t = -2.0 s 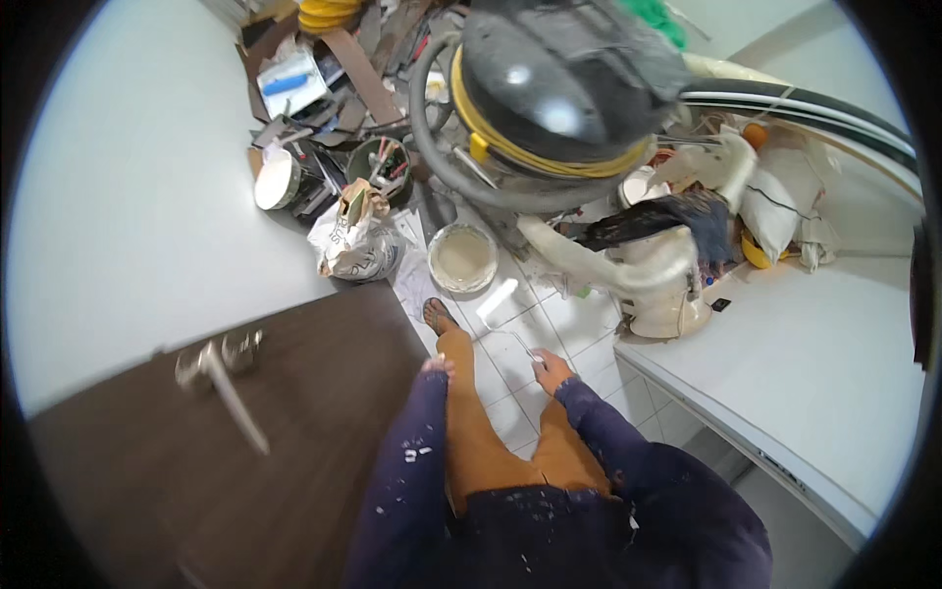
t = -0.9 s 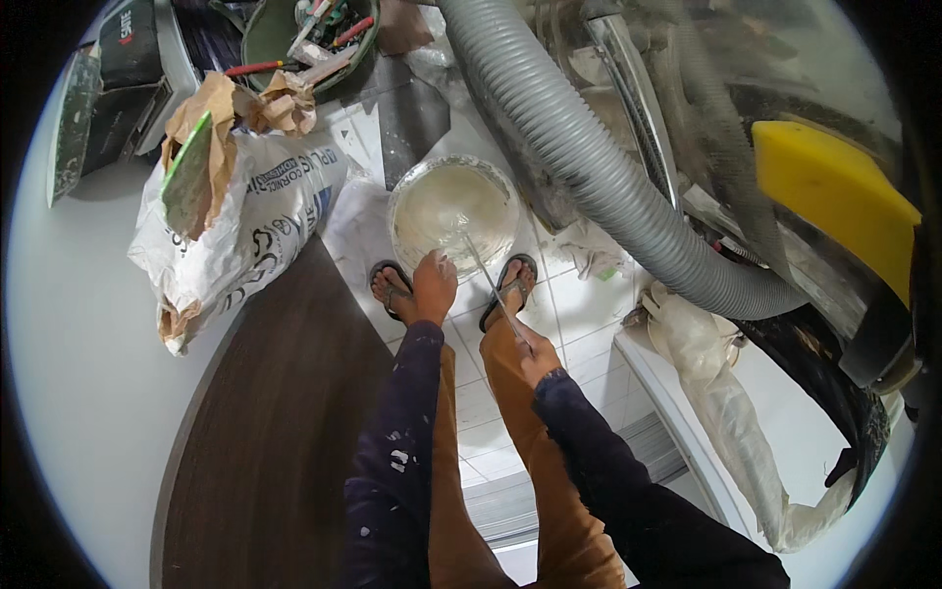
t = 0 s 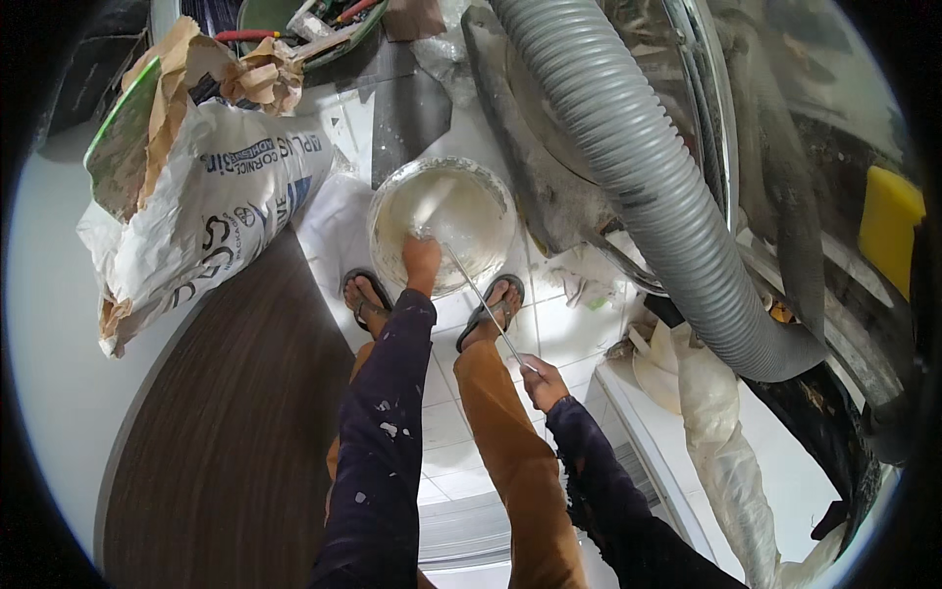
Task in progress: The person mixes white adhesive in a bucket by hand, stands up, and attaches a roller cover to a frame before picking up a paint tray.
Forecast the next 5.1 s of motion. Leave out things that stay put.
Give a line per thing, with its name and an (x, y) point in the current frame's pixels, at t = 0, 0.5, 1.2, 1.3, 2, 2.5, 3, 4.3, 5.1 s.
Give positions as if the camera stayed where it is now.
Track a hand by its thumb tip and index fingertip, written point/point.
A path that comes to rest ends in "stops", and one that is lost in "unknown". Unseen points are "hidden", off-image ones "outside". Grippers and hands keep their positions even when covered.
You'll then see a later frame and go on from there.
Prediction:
white paint roller cover: (430, 203) (429, 192) (410, 193) (416, 196) (465, 179) (439, 172) (422, 153) (507, 176) (441, 164)
long metal roller frame with black grip: (484, 305) (477, 272) (476, 250) (480, 249) (509, 213) (556, 260) (589, 294) (571, 224) (522, 180)
left hand: (432, 235)/(417, 227) (420, 225)/(421, 232) (422, 217)/(420, 194) (428, 227)/(433, 199) (474, 190)/(468, 178) (455, 182)/(452, 175) (450, 170)/(439, 145) (500, 199)/(508, 183) (446, 190)/(454, 162)
right hand: (523, 372)/(510, 362) (498, 310)/(500, 301) (505, 278)/(507, 279) (511, 280)/(514, 286) (497, 227)/(507, 222) (451, 194)/(459, 194) (437, 188)/(447, 190) (579, 245)/(569, 257) (544, 170)/(539, 187)

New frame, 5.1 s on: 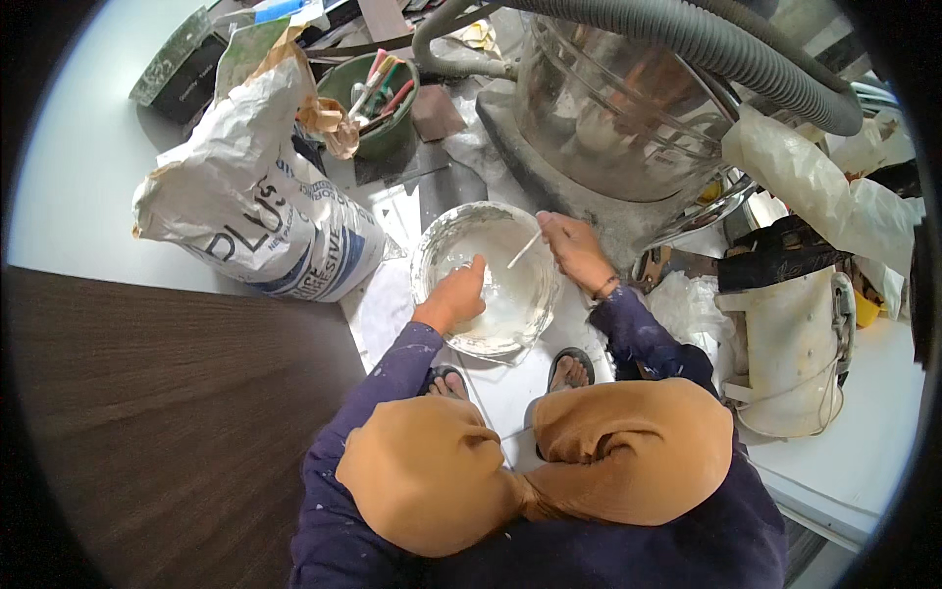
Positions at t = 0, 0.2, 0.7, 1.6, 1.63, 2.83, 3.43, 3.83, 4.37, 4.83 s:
white paint roller cover: (468, 274) (483, 264) (480, 275) (472, 303) (470, 303) (448, 273) (449, 271) (447, 273) (464, 276) (466, 273)
long metal roller frame with black grip: (536, 239) (553, 222) (546, 215) (564, 257) (565, 256) (619, 379) (647, 414) (655, 340) (682, 348) (670, 336)
left hand: (481, 298)/(480, 270) (480, 286)/(489, 261) (476, 292)/(479, 275) (481, 313)/(467, 307) (476, 312)/(463, 307) (450, 289)/(452, 268) (458, 285)/(450, 278) (450, 291)/(447, 283) (454, 282)/(448, 282) (475, 281)/(459, 276)
right hand: (548, 217)/(554, 242) (556, 211)/(562, 216) (559, 227)/(559, 201) (555, 252)/(550, 244) (556, 252)/(551, 243) (652, 424)/(654, 415) (702, 455)/(705, 445) (712, 370)/(707, 351) (735, 383)/(730, 365) (737, 375)/(728, 354)

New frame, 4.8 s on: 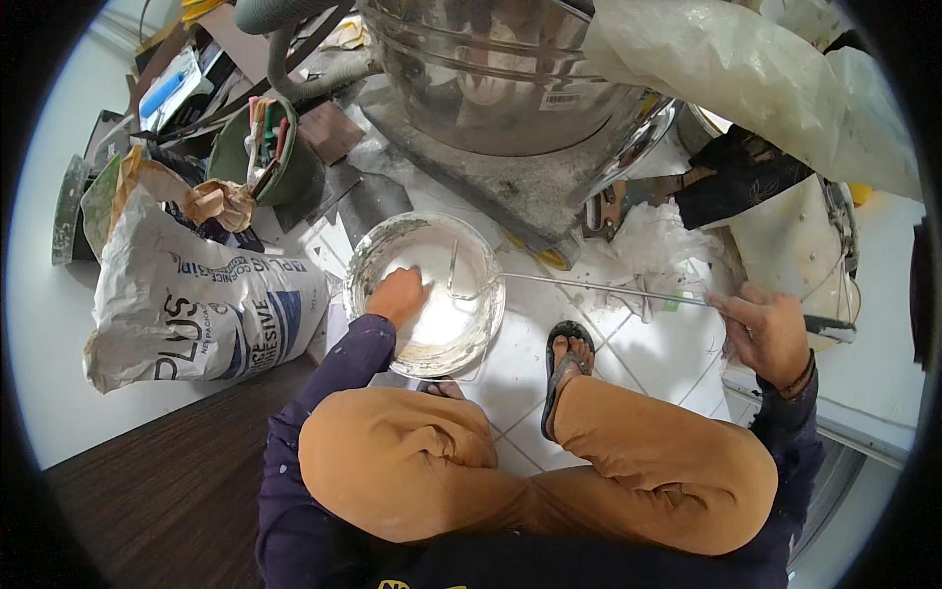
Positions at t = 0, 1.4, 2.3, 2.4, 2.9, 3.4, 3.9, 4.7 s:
white paint roller cover: (415, 280) (426, 272) (448, 271) (441, 286) (443, 277) (441, 283) (433, 283) (437, 294)
long metal roller frame with black grip: (640, 293) (570, 275) stops
left hand: (425, 285)/(410, 285) (439, 276)/(424, 256) (456, 274)/(439, 270) (454, 293)/(444, 275) (448, 280)/(431, 274) (452, 293)/(440, 278) (436, 284)/(428, 276) (426, 261)/(435, 262)
right hand: (731, 322)/(714, 301) (619, 295)/(622, 271) (582, 300)/(574, 288) (571, 296)/(562, 286) (592, 309)/(584, 295) (569, 303)/(557, 288) (484, 314)/(478, 308) (474, 291)/(472, 277)

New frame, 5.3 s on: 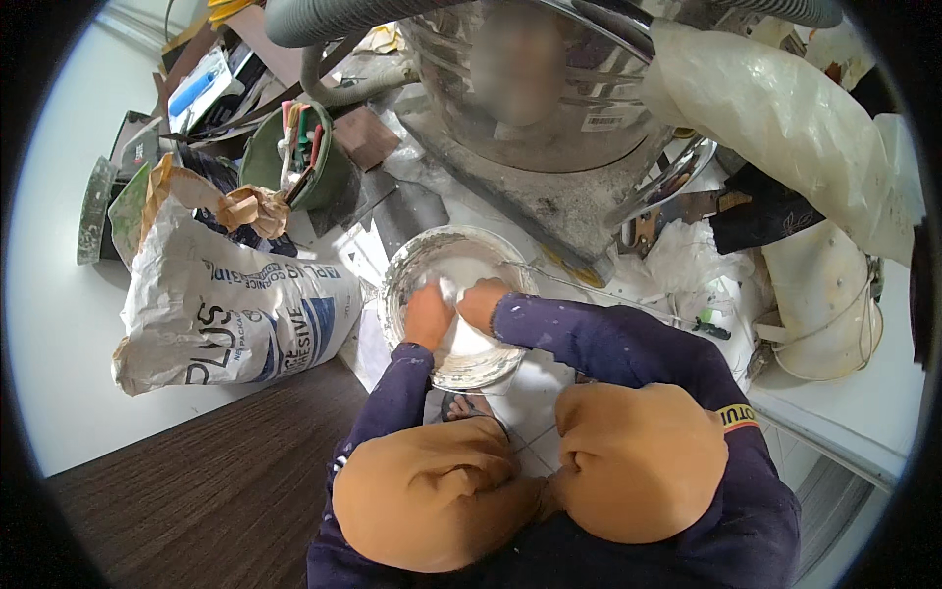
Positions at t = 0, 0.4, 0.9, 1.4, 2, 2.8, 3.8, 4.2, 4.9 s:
white paint roller cover: (449, 294) (447, 312) (459, 299) (448, 310) (438, 309) (456, 312) (457, 293) (462, 317) (447, 305)
left hand: (446, 296)/(438, 288) (429, 285)/(438, 284) (442, 316)/(448, 289) (458, 320)/(449, 316) (434, 333)/(426, 304) (461, 324)/(454, 328) (442, 306)/(442, 282) (470, 323)/(464, 328) (429, 317)/(422, 273)
right hand: (476, 314)/(477, 311) (459, 306)/(468, 302) (457, 324)/(468, 317) (458, 302)/(461, 298) (458, 306)/(462, 302) (458, 305)/(463, 300) (462, 321)/(476, 317) (470, 307)/(469, 301) (470, 307)/(468, 297)

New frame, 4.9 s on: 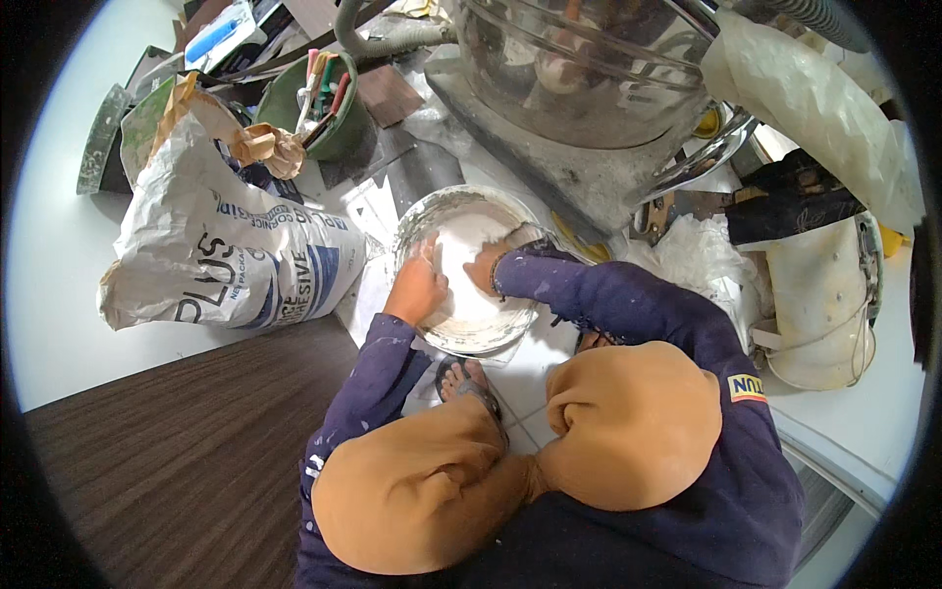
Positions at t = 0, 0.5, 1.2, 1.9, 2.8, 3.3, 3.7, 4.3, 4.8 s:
white paint roller cover: (455, 269) (442, 263) (442, 248) (479, 273) (478, 264) (478, 279) (487, 284) (476, 265) (479, 272)
left hand: (436, 279)/(434, 234) (429, 258)/(437, 223) (454, 294)/(455, 263) (467, 285)/(468, 266) (476, 278)/(474, 239) (485, 286)/(468, 284) (502, 297)/(489, 303) (473, 282)/(472, 239) (492, 284)/(476, 278)
right hand: (476, 275)/(475, 265) (466, 277)/(460, 264) (443, 255)/(440, 229) (486, 301)/(501, 292) (492, 285)/(500, 282) (492, 277)/(497, 270) (482, 269)/(487, 260) (481, 280)/(498, 290) (504, 285)/(507, 273)

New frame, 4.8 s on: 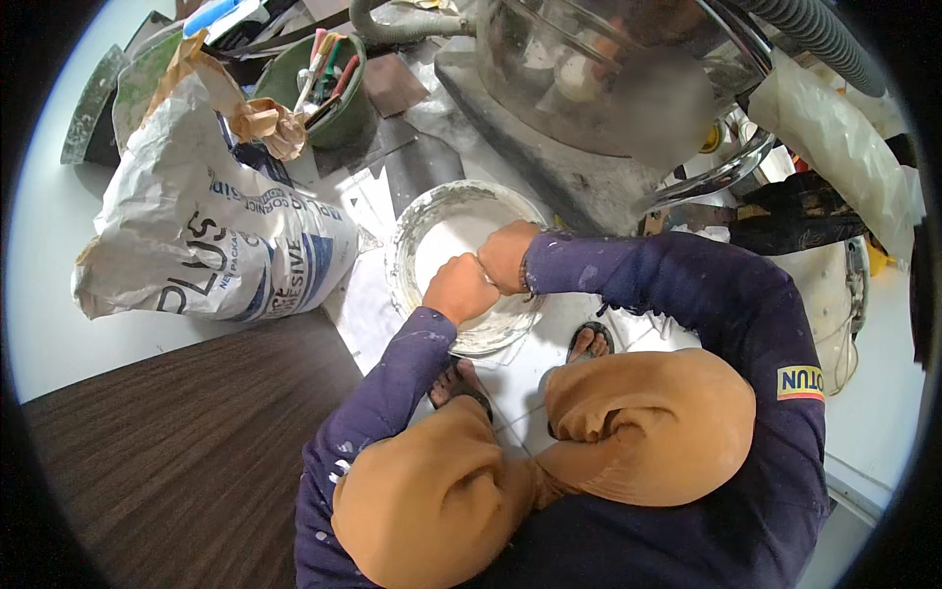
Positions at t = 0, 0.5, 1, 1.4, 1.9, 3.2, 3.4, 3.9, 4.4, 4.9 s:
left hand: (496, 282)/(479, 275) (510, 297)/(498, 303) (491, 278)/(486, 258) (494, 284)/(482, 279) (518, 304)/(509, 305) (496, 281)/(488, 289) (496, 279)/(484, 255) (501, 286)/(484, 271) (520, 290)/(512, 299) (509, 286)/(492, 268)
right hand: (510, 284)/(512, 273) (494, 265)/(495, 257) (490, 295)/(508, 307) (520, 292)/(529, 280) (504, 269)/(505, 259) (493, 264)/(496, 250) (510, 273)/(516, 259) (508, 300)/(518, 292) (502, 268)/(507, 259) (516, 266)/(518, 254)

